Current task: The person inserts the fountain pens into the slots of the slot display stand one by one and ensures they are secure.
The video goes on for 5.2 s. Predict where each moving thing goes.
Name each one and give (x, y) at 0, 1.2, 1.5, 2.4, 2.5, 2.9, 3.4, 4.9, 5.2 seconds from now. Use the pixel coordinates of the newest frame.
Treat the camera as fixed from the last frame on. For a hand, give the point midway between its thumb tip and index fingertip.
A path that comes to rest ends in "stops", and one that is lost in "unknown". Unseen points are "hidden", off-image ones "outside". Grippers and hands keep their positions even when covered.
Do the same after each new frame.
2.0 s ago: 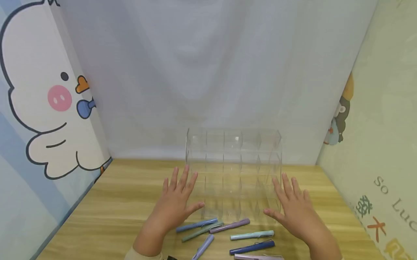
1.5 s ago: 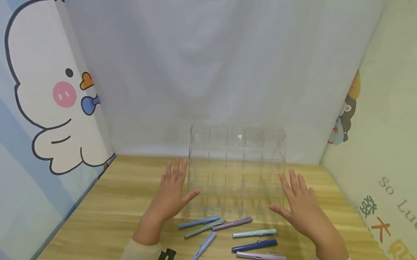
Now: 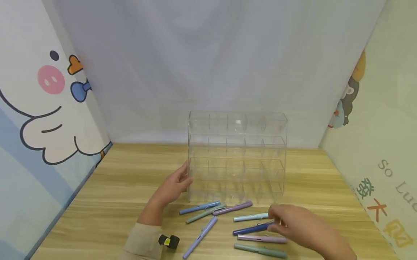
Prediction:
sage green fountain pen: (260, 251) (256, 238) (257, 208) (272, 182) (270, 179) (262, 159) (252, 102) (227, 118) (227, 118)
right hand: (262, 219) (261, 230) (260, 196) (270, 161) (269, 160) (261, 140) (257, 89) (233, 107) (233, 107)

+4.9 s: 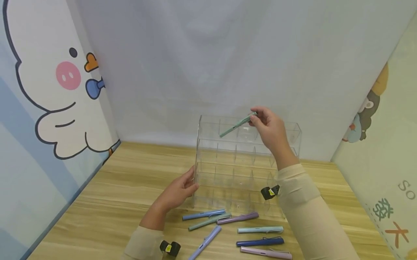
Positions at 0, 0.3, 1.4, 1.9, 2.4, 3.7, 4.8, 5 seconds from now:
pale aqua fountain pen: (261, 230) (261, 230) (261, 230) (261, 230) (261, 230) (264, 216) (256, 208) (256, 198)
right hand: (245, 114) (245, 114) (270, 171) (262, 210) (269, 224) (262, 207) (249, 192) (253, 179)

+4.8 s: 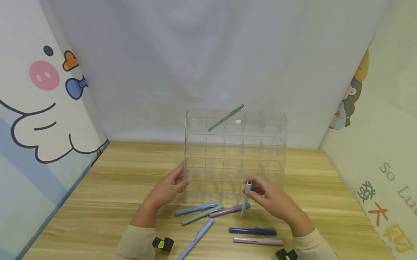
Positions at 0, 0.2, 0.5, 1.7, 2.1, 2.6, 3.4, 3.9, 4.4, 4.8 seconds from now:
pale aqua fountain pen: (246, 199) (246, 189) (256, 150) (246, 117) stops
right hand: (240, 184) (243, 171) (257, 135) (254, 105) (252, 107) (257, 103) (273, 145) (253, 192) (257, 223) (257, 227)

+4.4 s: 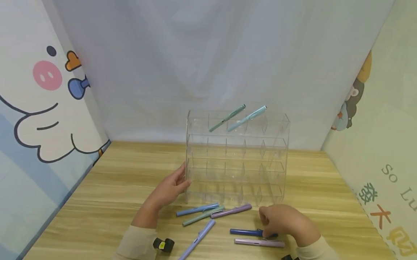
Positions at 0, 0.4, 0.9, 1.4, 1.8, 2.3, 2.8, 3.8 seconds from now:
dark blue fountain pen: (253, 233) (254, 233) (253, 234) (252, 227) (251, 217) (253, 203) (259, 198) (252, 203)
right hand: (258, 224) (259, 228) (257, 231) (257, 226) (252, 213) (252, 195) (252, 188) (243, 190)

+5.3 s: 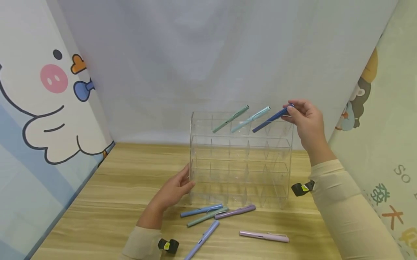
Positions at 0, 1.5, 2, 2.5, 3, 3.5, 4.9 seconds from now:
pale pink fountain pen: (264, 236) (264, 236) (264, 236) (264, 236) (264, 236) (263, 237) (262, 208)
right hand: (280, 107) (276, 109) (299, 108) (287, 152) (261, 212) (270, 230) (251, 200)

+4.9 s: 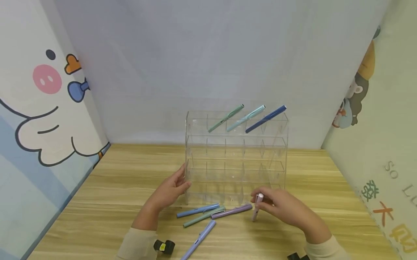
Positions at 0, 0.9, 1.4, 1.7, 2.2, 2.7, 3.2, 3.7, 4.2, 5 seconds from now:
pale pink fountain pen: (257, 207) (262, 204) (261, 200) (261, 196) (266, 166) (252, 134) (235, 136) (226, 141) (224, 145) (224, 145)
right hand: (247, 198) (253, 182) (253, 186) (254, 181) (263, 152) (261, 125) (243, 125) (233, 131) (234, 134) (233, 134)

